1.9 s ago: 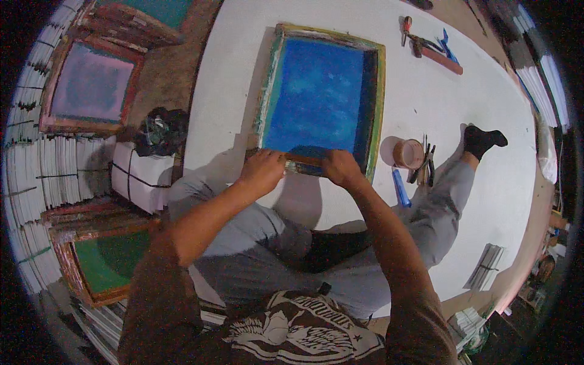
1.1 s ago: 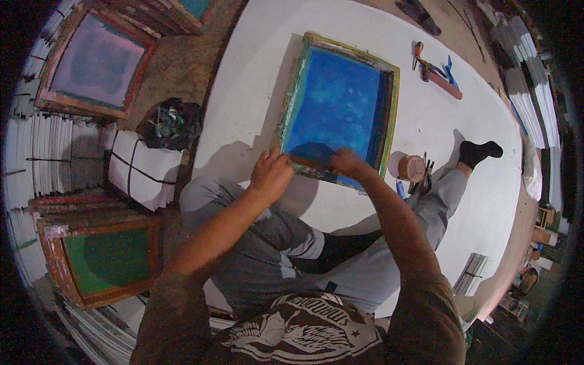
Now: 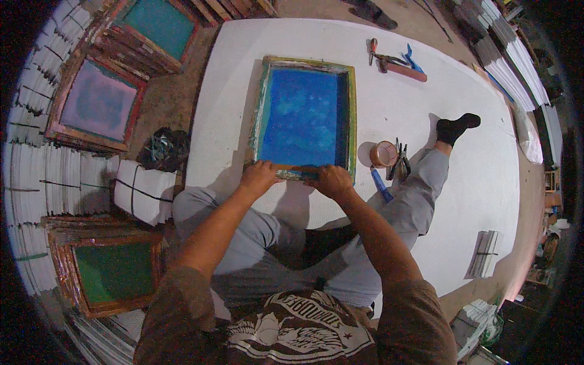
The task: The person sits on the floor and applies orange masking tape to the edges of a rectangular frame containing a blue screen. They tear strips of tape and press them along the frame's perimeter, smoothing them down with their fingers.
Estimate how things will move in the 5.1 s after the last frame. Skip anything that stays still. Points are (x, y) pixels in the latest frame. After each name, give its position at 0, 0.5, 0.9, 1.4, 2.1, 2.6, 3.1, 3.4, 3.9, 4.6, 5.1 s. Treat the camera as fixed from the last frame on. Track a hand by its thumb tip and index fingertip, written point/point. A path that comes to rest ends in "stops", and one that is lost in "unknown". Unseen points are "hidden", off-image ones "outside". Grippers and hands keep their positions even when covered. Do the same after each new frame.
wooden frame with blue screen: (304, 117) (304, 117) (304, 117) (300, 117) (311, 91) (312, 93) (305, 101) (300, 117) (307, 120) stops
left hand: (280, 181)/(272, 168) (275, 177)/(265, 164) (272, 184)/(265, 169) (252, 154)/(242, 145) (250, 142)/(237, 132) (248, 142)/(236, 133) (248, 148)/(238, 139) (248, 155)/(239, 149) (261, 146)/(246, 137) (269, 180)/(262, 162) (269, 179)/(258, 165)
right hand: (307, 183)/(304, 168) (312, 178)/(319, 165) (315, 185)/(322, 172) (342, 163)/(351, 153) (352, 156)/(368, 148) (368, 157)/(361, 150) (360, 151)/(353, 148) (346, 154)/(346, 149) (371, 159)/(376, 155) (315, 180)/(316, 165) (353, 163)/(363, 156)

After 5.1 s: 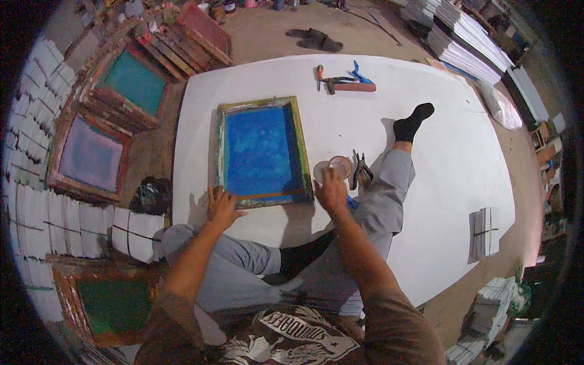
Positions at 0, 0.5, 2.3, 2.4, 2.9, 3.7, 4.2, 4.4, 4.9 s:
roll of orange tape: (339, 168) (318, 156) (264, 212) (264, 212) (267, 223) (272, 225) (273, 217) (274, 213) (274, 203)
left hand: (244, 211)/(233, 199) (270, 187)/(269, 187) (262, 226)/(259, 196) (261, 226)/(260, 196) (262, 237)/(263, 206) (262, 240)/(265, 206) (263, 230)/(266, 194) (264, 221)/(256, 191) (264, 194)/(258, 194)
right hand: (317, 181)/(325, 174) (318, 174)/(320, 169) (289, 215)/(291, 197) (289, 215)/(290, 198) (288, 213)/(281, 203) (287, 215)/(290, 210) (284, 206)/(288, 205) (271, 200)/(277, 199) (265, 202)/(275, 180)

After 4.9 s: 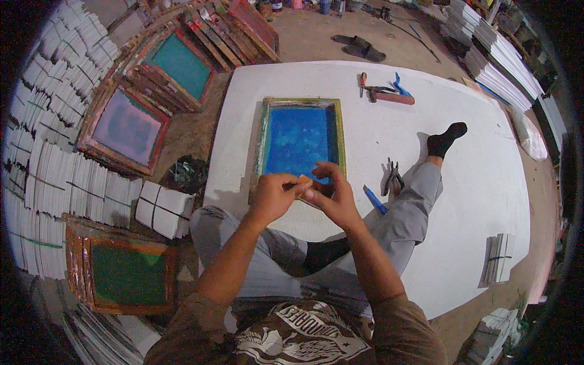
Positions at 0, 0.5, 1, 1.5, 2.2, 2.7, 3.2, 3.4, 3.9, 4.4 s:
roll of orange tape: (315, 194) (320, 194) (350, 198) (362, 185) (369, 186) (365, 202) (365, 195) stops
strip of orange tape: hidden (298, 184) (297, 186) (307, 180) (308, 182) (306, 198) (307, 194) stops
left hand: (307, 185)/(300, 185) (295, 179)/(289, 183) (262, 171)/(260, 176) (268, 172)/(267, 178) (263, 175)/(261, 180) (265, 191)/(259, 195) stops
right hand: (307, 193)/(318, 173) (311, 207)/(321, 182) (338, 203)/(342, 189) (355, 193)/(360, 176) (359, 196)/(363, 179) (358, 209)/(359, 196) (356, 203)/(353, 191) (354, 203)/(352, 191) (353, 202)/(350, 188) (334, 217)/(339, 189)

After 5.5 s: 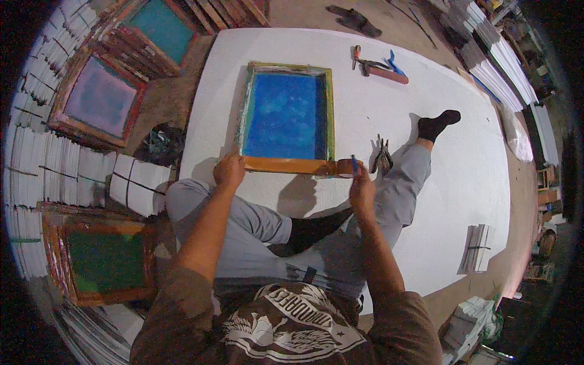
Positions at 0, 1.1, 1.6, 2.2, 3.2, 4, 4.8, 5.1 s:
roll of orange tape: (348, 167) (348, 167) (348, 167) (349, 167) (364, 143) stops
blue utility knife: (355, 166) (331, 171) (333, 180) (348, 164) (350, 153) hidden hidden (348, 168)
strip of orange tape: (287, 165) (285, 165) (286, 164) (285, 164) (251, 135) (295, 133) (316, 132) (330, 119)
left hand: (243, 159)/(237, 161) (242, 159)/(238, 161) (244, 158)/(238, 160) (243, 156)/(237, 158) (254, 120)/(248, 120) (289, 125)/(288, 103) (320, 135)/(305, 108) (328, 140)/(322, 126)
right hand: (355, 174)/(358, 165) (331, 179)/(332, 164) (331, 191)/(332, 178) (349, 175)/(355, 156) (352, 155)/(372, 142) (301, 112)/(304, 107) (344, 103)/(352, 99) (348, 108)/(354, 107)

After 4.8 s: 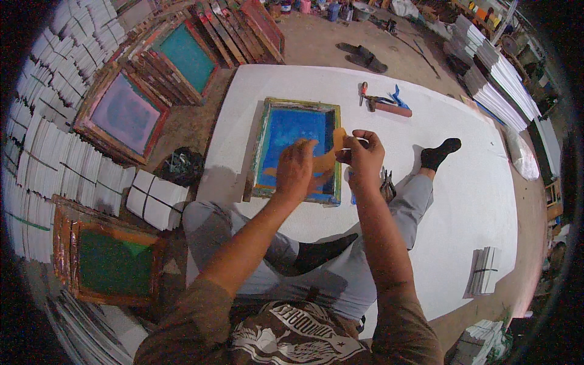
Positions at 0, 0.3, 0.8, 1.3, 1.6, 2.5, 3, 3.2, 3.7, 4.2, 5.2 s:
strip of orange tape: (323, 162) (336, 151) (317, 176) (324, 184) (330, 186) (321, 192) (304, 184) (303, 183) (299, 182) (294, 186) (293, 186)
left hand: (326, 165)/(314, 141) (334, 171)/(329, 158) (317, 176)/(313, 174) (316, 185)/(313, 181) (311, 189)/(307, 182) (298, 200)/(297, 195) (266, 183)/(262, 181) (262, 178)/(259, 178) (256, 176)/(254, 173) (252, 177)/(248, 173) (250, 180)/(250, 176)
right hand: (348, 137)/(355, 133) (351, 141)/(357, 140) (352, 174)/(360, 170) (335, 174)/(328, 178) (334, 180)/(333, 180) (348, 183)/(348, 179) (355, 184)/(357, 180) (356, 185)/(356, 180) (350, 184)/(355, 182) (344, 196)/(343, 193) (347, 196)/(343, 191)

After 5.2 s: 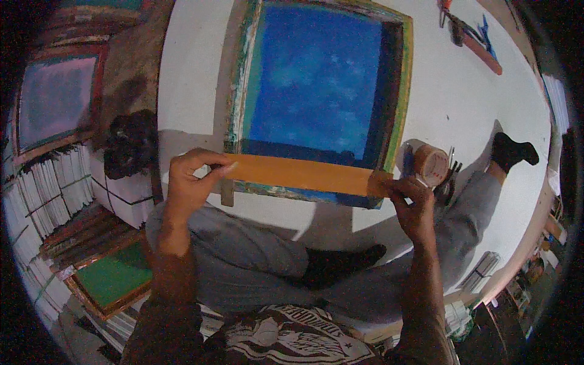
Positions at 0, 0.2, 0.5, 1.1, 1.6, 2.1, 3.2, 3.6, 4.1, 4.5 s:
strip of orange tape: (308, 175) (308, 176) (305, 175) (309, 178) (306, 179) (307, 183) (309, 186) stops
left hand: (228, 168)/(227, 159) (228, 169)/(229, 160) (227, 166)/(229, 157) (236, 173)/(236, 163) (234, 174)/(235, 168) (232, 174)/(232, 171) (238, 175)/(236, 172) (240, 174)/(238, 171) (241, 177)/(240, 174) (238, 180)/(235, 175)
right hand: (392, 191)/(390, 184) (392, 192)/(390, 184) (388, 192)/(386, 185) (383, 191)/(378, 180) (379, 188)/(374, 182) (378, 191)/(372, 185) (381, 195)/(370, 187) (381, 193)/(372, 187) (381, 195)/(373, 190) (377, 204)/(377, 200)

